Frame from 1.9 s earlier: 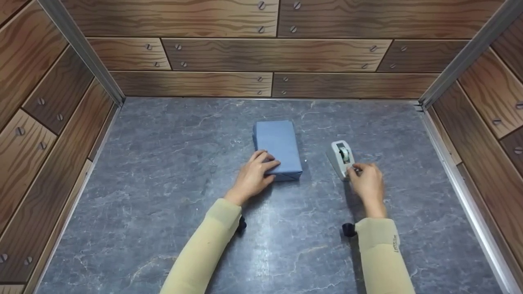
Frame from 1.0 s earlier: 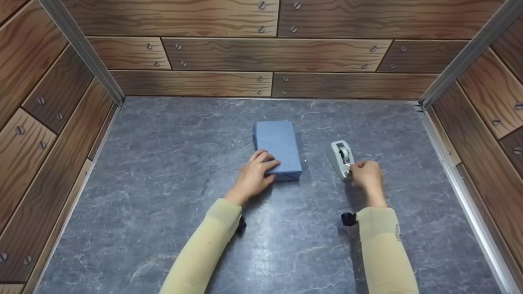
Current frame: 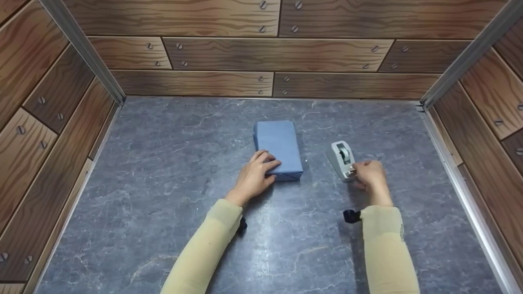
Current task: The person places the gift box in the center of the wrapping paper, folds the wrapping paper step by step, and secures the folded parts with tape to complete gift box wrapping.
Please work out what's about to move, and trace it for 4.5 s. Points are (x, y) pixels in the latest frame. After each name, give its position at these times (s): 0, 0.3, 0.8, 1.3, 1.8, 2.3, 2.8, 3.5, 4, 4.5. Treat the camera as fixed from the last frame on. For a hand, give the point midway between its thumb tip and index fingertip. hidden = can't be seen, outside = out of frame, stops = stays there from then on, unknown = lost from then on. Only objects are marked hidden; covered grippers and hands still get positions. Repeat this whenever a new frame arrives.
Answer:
piece of clear tape: (352, 169) (353, 170) (352, 172) (353, 174) (354, 176) (355, 177) (352, 175) (354, 178) (344, 180) (310, 182)
right hand: (361, 169) (360, 170) (360, 170) (360, 175) (361, 181) (361, 180) (359, 183) (361, 184) (351, 186) (317, 186)

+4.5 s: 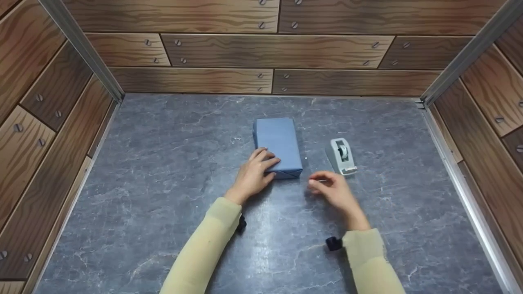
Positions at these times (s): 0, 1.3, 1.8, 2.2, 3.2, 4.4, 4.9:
piece of clear tape: (310, 180) (281, 172) stops
right hand: (317, 184) (289, 177) (289, 177) (290, 178) (288, 181) (299, 175) (293, 167)

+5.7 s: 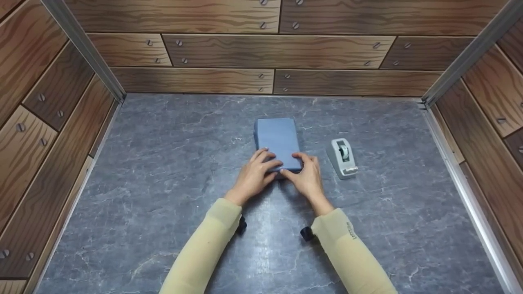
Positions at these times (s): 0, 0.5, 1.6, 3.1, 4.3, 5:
gift box wrapped in blue paper: (279, 147) (279, 148) (279, 149) (284, 155) stops
left hand: (287, 172) (283, 165) (268, 151) (273, 160) (273, 155) (272, 154)
right hand: (293, 165) (302, 159) (304, 151) (309, 166) (309, 160) (310, 159)

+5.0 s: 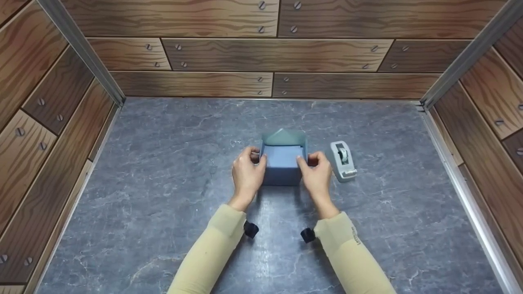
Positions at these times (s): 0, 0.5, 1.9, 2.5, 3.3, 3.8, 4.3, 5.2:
right hand: (309, 162) (309, 162) (311, 164) (313, 158) (313, 149) (313, 145) (314, 143) (308, 160)

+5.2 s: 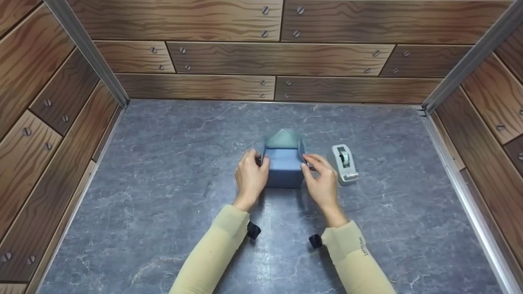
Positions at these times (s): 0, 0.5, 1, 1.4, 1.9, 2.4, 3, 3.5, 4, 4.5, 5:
right hand: (309, 163) (307, 166) (305, 166) (300, 166) (294, 165) (312, 165) (311, 166) (309, 154) (302, 155) (297, 153) (303, 152)

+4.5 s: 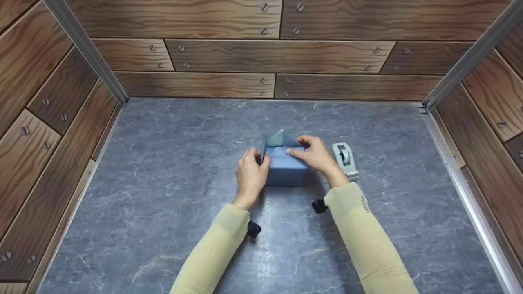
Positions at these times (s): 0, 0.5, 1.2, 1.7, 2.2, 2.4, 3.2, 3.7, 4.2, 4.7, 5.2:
right hand: (297, 151) (303, 150) (301, 149) (299, 145) (297, 142) (297, 141) (297, 138) (306, 152) stops

